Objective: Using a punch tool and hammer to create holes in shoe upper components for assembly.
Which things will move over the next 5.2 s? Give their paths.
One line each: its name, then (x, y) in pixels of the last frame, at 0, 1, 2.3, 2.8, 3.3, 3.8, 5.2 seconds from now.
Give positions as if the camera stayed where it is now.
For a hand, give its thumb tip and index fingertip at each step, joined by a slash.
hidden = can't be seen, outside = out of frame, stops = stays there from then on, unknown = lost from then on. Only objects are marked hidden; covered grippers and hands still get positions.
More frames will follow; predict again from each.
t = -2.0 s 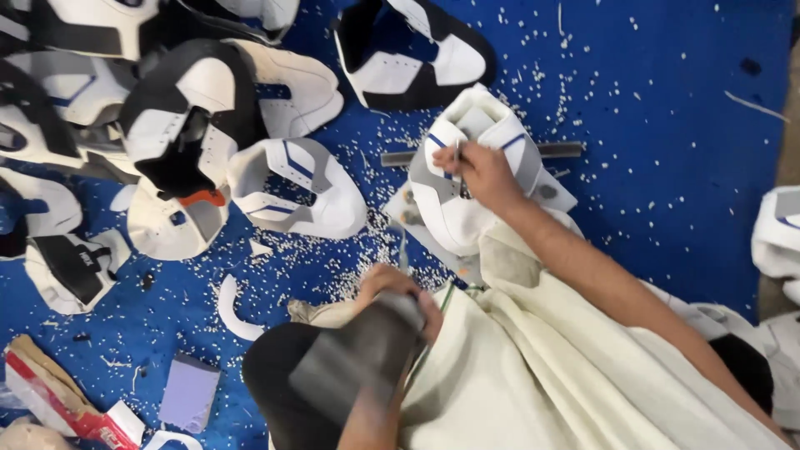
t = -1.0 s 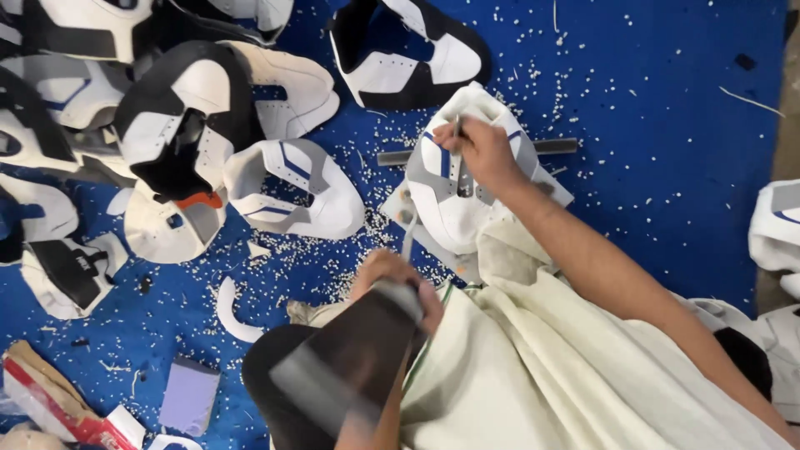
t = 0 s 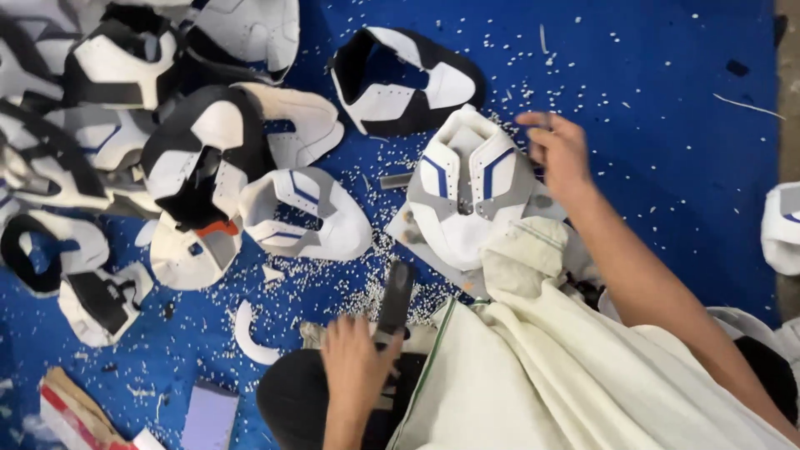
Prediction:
flat metal bar hammer with wrapped handle: (391, 319) (428, 313) (422, 271) (413, 264) (413, 264) (413, 264) (401, 287)
thin metal hole punch: (546, 122) (574, 165) (607, 184) (566, 175) hidden hidden hidden
white and grey shoe upper with blue stripes: (469, 188) (176, 65) outside stops
white and grey shoe upper with blue stripes: hidden hidden outside outside outside outside (486, 178)
square white cutting board: (475, 228) (475, 228) (475, 228) (499, 189) (488, 205) stops
left hand: (402, 338)/(368, 312) (172, 69)/(63, 59) (451, 285)/(402, 245) (435, 305)/(403, 253) unknown
right hand: (531, 130)/(521, 121) (550, 167)/(539, 166) (579, 184)/(586, 178) (553, 169)/(551, 162) (622, 131)/(614, 134) (677, 93)/(672, 82) (518, 222)/(500, 199)

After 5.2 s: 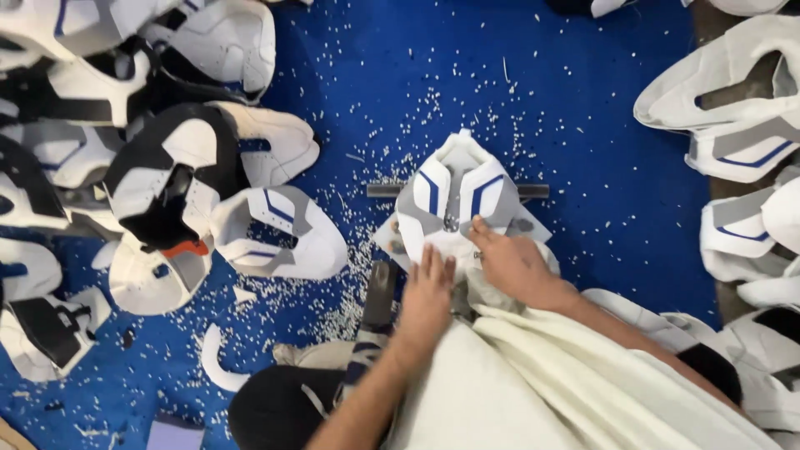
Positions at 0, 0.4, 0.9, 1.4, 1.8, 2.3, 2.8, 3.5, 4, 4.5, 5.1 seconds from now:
flat metal bar hammer with wrapped handle: (374, 319) (376, 323) (369, 320) (442, 271) (365, 357) (411, 270) (416, 264) (406, 352) (386, 310) (398, 272) (362, 428)
thin metal hole punch: hidden (476, 197) (460, 204) (463, 199) (465, 195) (472, 181) (470, 174) (467, 174) (477, 159) (498, 140) (429, 212)
left hand: (440, 286)/(452, 256) (393, 357)/(360, 314) (393, 367)/(357, 325) (439, 321)/(417, 303) (430, 357)/(388, 335) (437, 319)/(414, 305) (442, 311)/(416, 298) (437, 306)/(412, 294) (437, 333)/(403, 314) (419, 315)/(396, 304) (408, 374)/(375, 365)
right hand: (492, 250)/(473, 227) (467, 207)/(463, 202) (455, 217)/(452, 216) (459, 230)/(443, 215) (459, 200)/(453, 202) (459, 193)/(455, 195) (464, 181)/(459, 184) (458, 182)/(454, 183) (469, 162)/(465, 164) (483, 140)/(478, 145) (425, 219)/(419, 217)

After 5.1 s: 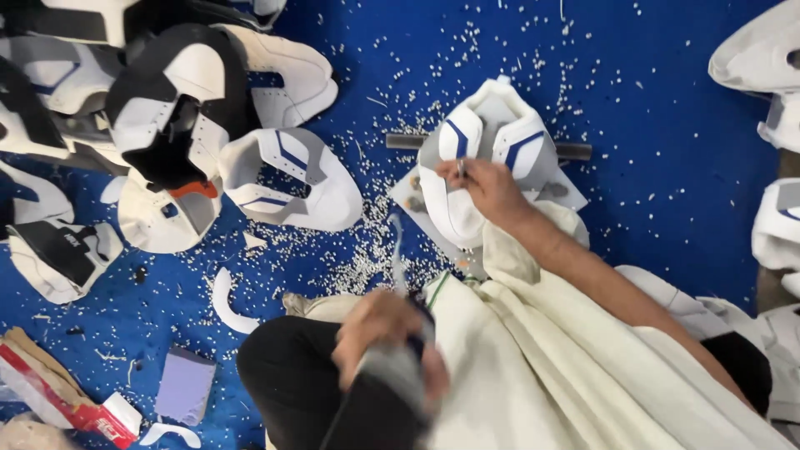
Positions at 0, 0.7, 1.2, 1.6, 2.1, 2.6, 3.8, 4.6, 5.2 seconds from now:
flat metal bar hammer with wrapped handle: (381, 394) (356, 415) (374, 265) (436, 223) (423, 230) (428, 219) (430, 281) stops
thin metal hole punch: (460, 169) (469, 142) (473, 134) (479, 147) (484, 128) (487, 113) (673, 88) (522, 242) (522, 200)
white and grey shoe upper with blue stripes: (485, 162) (488, 160) (488, 159) (496, 165) (491, 172) (495, 169) (512, 128) (350, 41) (350, 41)
white and grey shoe upper with blue stripes: (759, 53) (759, 53) (759, 53) (759, 53) (759, 53) (759, 53) (759, 53) (524, 218) (518, 113)
left hand: (432, 343)/(398, 332) (435, 364)/(376, 339) (439, 300)/(403, 285) (449, 273)/(423, 261) (445, 273)/(420, 260) (443, 266)/(421, 253) (452, 137)/(435, 115) (480, 243)/(468, 209) (462, 163)/(487, 133)
right hand: (455, 176)/(448, 173) (461, 152)/(457, 153) (464, 134)/(459, 136) (471, 147)/(466, 145) (470, 131)/(465, 131) (473, 116)/(466, 116) (662, 94)/(671, 72) (499, 252)/(495, 223) (544, 133)/(530, 104)

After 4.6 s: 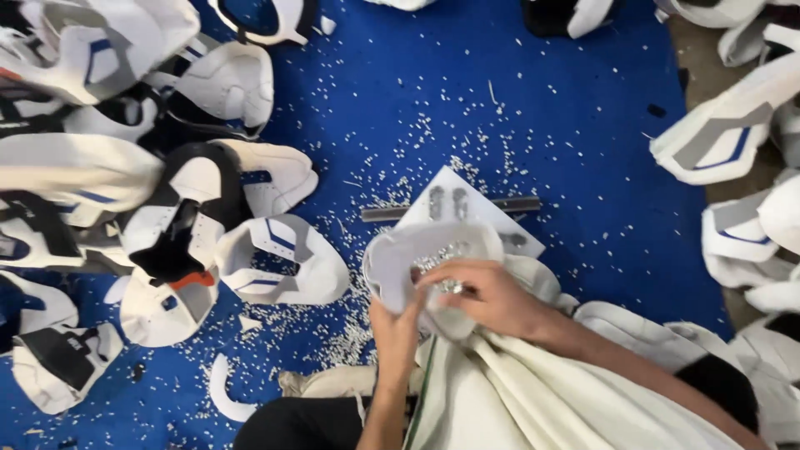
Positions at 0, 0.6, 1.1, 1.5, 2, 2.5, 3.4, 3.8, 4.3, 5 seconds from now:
flat metal bar hammer with wrapped handle: (379, 338) (379, 338) (379, 338) (367, 334) (344, 338) (327, 425) (352, 412) (347, 355) (379, 292) (385, 354)
thin metal hole punch: (460, 289) (457, 251) (455, 226) (453, 208) (430, 215) (426, 236) (432, 223) (433, 197) (428, 189) (433, 195)
white and grey shoe upper with blue stripes: (431, 269) (430, 184) (429, 206) (420, 221) (422, 220) (417, 223) (420, 221) (417, 215) (416, 213) (417, 220)
left hand: (425, 295)/(410, 267) (403, 226)/(418, 199) (438, 282)/(443, 259) (404, 364)/(376, 320) (380, 391)/(342, 348) (404, 382)/(368, 355) (399, 345)/(392, 345) (415, 330)/(392, 319) (416, 332)/(385, 321) (418, 316)/(387, 299)
right hand: (441, 301)/(434, 275) (466, 192)/(448, 170) (474, 277)/(445, 250) (444, 222)/(439, 217) (427, 223)/(427, 224) (422, 243)/(410, 231) (430, 227)/(421, 225) (429, 196)/(424, 199) (425, 191)/(420, 194) (429, 197)/(423, 193)

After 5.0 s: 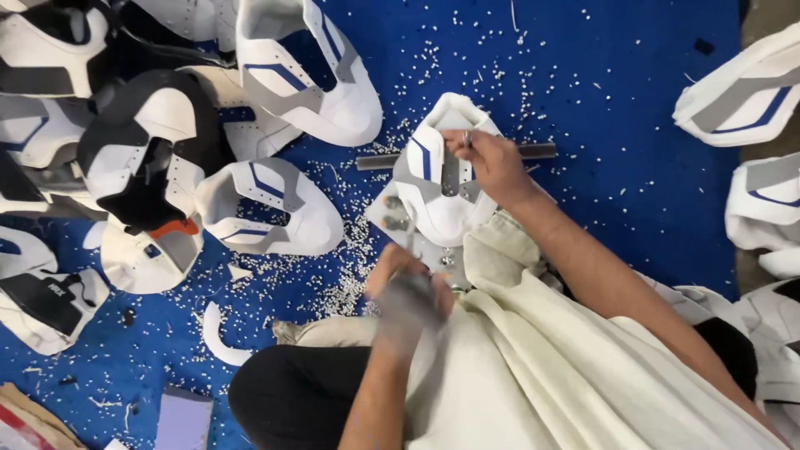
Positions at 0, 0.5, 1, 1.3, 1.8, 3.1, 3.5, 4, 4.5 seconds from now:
flat metal bar hammer with wrapped handle: (410, 319) (367, 380) (388, 251) (373, 258) (369, 373) (395, 288) (332, 378) (317, 378) (337, 340)
thin metal hole punch: (466, 140) (476, 118) (469, 123) (435, 163) (432, 184) (433, 163) (440, 132) (437, 124) (438, 112)
left hand: (441, 273)/(409, 253) (437, 295)/(403, 282) (418, 293)/(396, 283) (412, 297)/(388, 293) (427, 310)/(403, 295) (411, 282)/(392, 281) (412, 294)/(382, 287) (413, 290)/(378, 286) (419, 310)/(371, 293)
right hand: (462, 143)/(455, 137) (464, 123)/(460, 126) (465, 117)/(459, 119) (428, 166)/(423, 166) (433, 189)/(416, 179) (434, 166)/(426, 162) (432, 140)/(426, 139) (435, 128)/(429, 132) (432, 108)/(429, 112)

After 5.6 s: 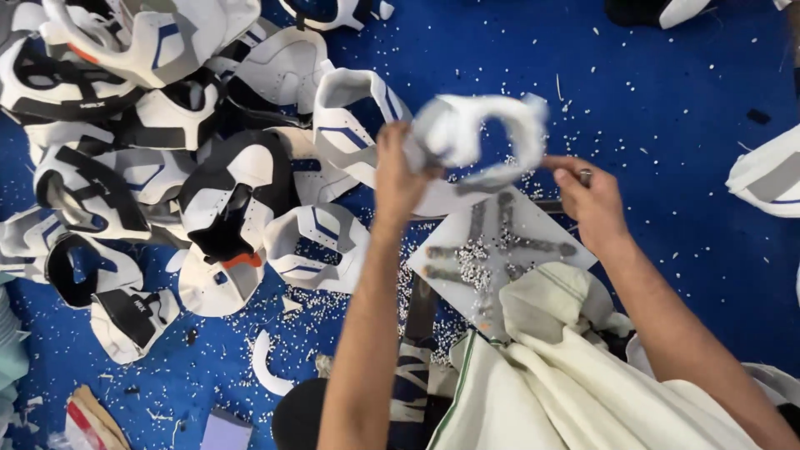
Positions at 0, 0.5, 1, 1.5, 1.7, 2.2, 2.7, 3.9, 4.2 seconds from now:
flat metal bar hammer with wrapped handle: (415, 344) (415, 344) (415, 344) (415, 344) (415, 344) (415, 344) (415, 344) (415, 344) (407, 326)
thin metal hole punch: (584, 179) (562, 196) (601, 226) (635, 203) (612, 204) (543, 210) hidden (532, 209) (488, 210)
white and grey shoe upper with blue stripes: (360, 125) (285, 141) (157, 171) stops
white and grey shoe upper with blue stripes: (478, 140) (224, 163) (205, 126) stops
white and grey shoe upper with blue stripes: (766, 177) (766, 177) (766, 177) (766, 177) outside (480, 216) (466, 178) (474, 208) (461, 211)
square white cutting board: (498, 256) (486, 242) (498, 245) (498, 234) (498, 238) (485, 221) stops
left hand: (439, 168)/(405, 126) (258, 201)/(210, 188) (452, 239)/(415, 202) (449, 234)/(432, 217) (444, 237)/(418, 214) (472, 232)/(429, 183) (457, 202)/(454, 187) (472, 310)/(470, 285) (423, 365)/(385, 322)
right hand: (559, 169)/(547, 159) (543, 201)/(530, 193) (570, 224)/(580, 210) (617, 200)/(631, 191) (741, 152)/outside (541, 222)/(525, 193) (517, 219)/(525, 190) (514, 224)/(504, 215) (482, 214)/(480, 213)

